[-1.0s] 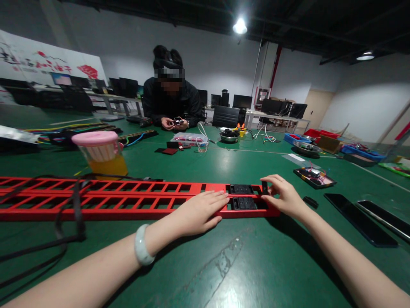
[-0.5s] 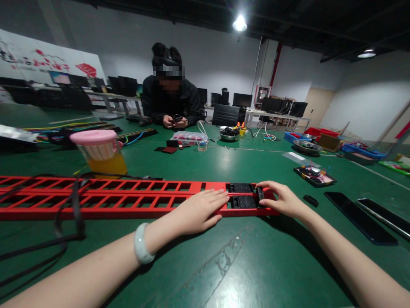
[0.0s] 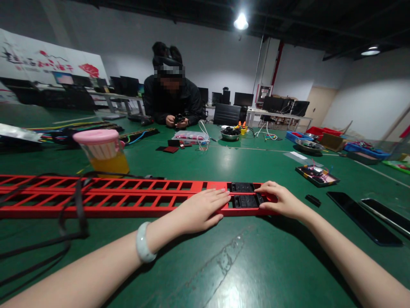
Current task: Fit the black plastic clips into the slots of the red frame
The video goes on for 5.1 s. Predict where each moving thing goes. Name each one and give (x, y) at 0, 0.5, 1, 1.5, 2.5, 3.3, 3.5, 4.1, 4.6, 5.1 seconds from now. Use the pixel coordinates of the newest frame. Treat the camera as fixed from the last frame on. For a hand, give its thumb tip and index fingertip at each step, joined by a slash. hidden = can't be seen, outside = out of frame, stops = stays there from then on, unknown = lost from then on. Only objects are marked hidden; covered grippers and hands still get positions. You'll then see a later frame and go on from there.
black plastic clip: (313, 200) (313, 200) (313, 200) (313, 200) (313, 200) (300, 186) (287, 177) (259, 184) stops
right hand: (261, 207)/(254, 194) (261, 209)/(254, 196) (261, 209)/(253, 196) (261, 211)/(253, 195) (271, 195)/(266, 195) (305, 191)/(294, 183) (290, 182)/(280, 171) (261, 188)/(257, 177) (260, 191)/(255, 179) (259, 190)/(254, 179)

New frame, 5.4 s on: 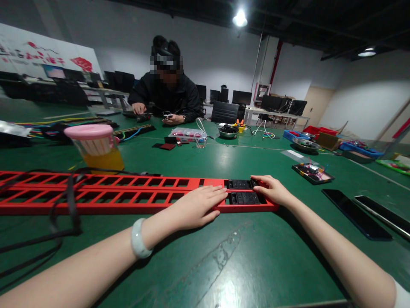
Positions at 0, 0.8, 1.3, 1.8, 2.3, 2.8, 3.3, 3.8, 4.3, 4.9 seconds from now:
bunch of black plastic clips: (243, 198) (243, 198) (243, 198) (243, 198) (243, 198) (243, 198) (237, 199) stops
right hand: (255, 188)/(251, 177) (254, 190)/(249, 179) (255, 190)/(250, 181) (255, 188)/(249, 182) (253, 187)/(247, 183) (250, 186)/(249, 186) (235, 199)/(245, 190) (234, 198)/(239, 189) (235, 197)/(239, 192) (236, 198)/(239, 192)

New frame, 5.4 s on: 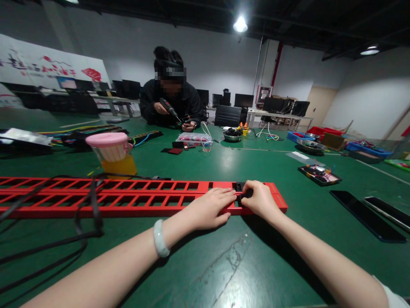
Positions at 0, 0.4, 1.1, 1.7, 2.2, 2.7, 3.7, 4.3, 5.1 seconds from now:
black plastic clip: hidden hidden (262, 186) (262, 186) (262, 186) (259, 185) (310, 193) hidden hidden
bunch of black plastic clips: (247, 195) (246, 187) (284, 185) (289, 185) stops
bunch of black plastic clips: (242, 187) (242, 187) (242, 187) (242, 187) (242, 187) (242, 187) (242, 187) (236, 187) (252, 179)
right hand: (245, 198)/(243, 196) (250, 189)/(245, 187) (283, 183)/(282, 184) (290, 177)/(289, 179) (285, 170)/(287, 167) (258, 184)/(258, 184) (303, 173)/(302, 169) (238, 190)/(244, 187) (251, 177)/(250, 182)

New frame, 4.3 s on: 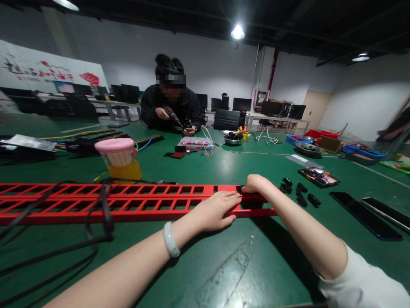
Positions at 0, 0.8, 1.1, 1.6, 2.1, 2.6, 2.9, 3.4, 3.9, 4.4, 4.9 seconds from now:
bunch of black plastic clips: (245, 188) (259, 180) (263, 180) (313, 197) (306, 200) (315, 201) stops
black plastic clip: hidden (248, 188) (248, 188) (248, 188) (248, 188) (255, 187) (253, 188) (266, 183) (306, 184) (305, 188) hidden
right hand: (243, 192)/(248, 189) (255, 179)/(254, 184) (259, 175)/(259, 181) (316, 200)/(323, 203) (304, 194)/(303, 197) (254, 188)/(253, 185) (247, 192)/(254, 186) (260, 181)/(258, 182) (297, 191)/(299, 183) (306, 203)/(301, 194) (320, 217)/(312, 207)

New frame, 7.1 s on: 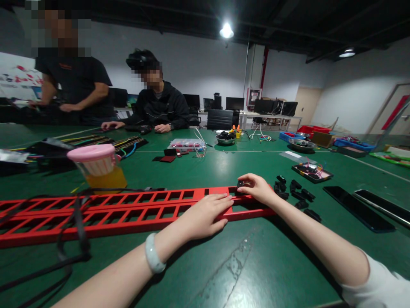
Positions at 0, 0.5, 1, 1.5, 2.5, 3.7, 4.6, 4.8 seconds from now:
black plastic clip: (241, 184) (236, 188) (234, 189) (233, 190) (232, 191) (231, 190) (235, 191) (235, 191)
right hand: (239, 191)/(239, 181) (237, 195)/(232, 181) (236, 196)/(232, 182) (236, 195)/(233, 187) (235, 195)/(234, 188) (237, 202)/(230, 191) (283, 188)/(285, 184) (286, 198)/(285, 193)

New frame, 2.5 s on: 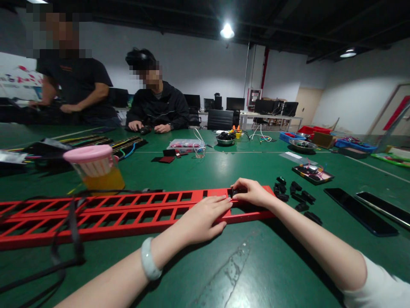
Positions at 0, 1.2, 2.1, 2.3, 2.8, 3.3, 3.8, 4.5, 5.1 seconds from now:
black plastic clip: hidden hidden (280, 188) (282, 192) (281, 189) (280, 181) (252, 183) (242, 187) (240, 189)
right hand: (234, 197)/(234, 190) (236, 205)/(229, 194) (284, 190)/(286, 186) (287, 201)/(286, 195) (288, 199)/(281, 195) (274, 188)/(279, 187) (250, 189)/(250, 179) (242, 195)/(239, 181) (240, 197)/(237, 179)

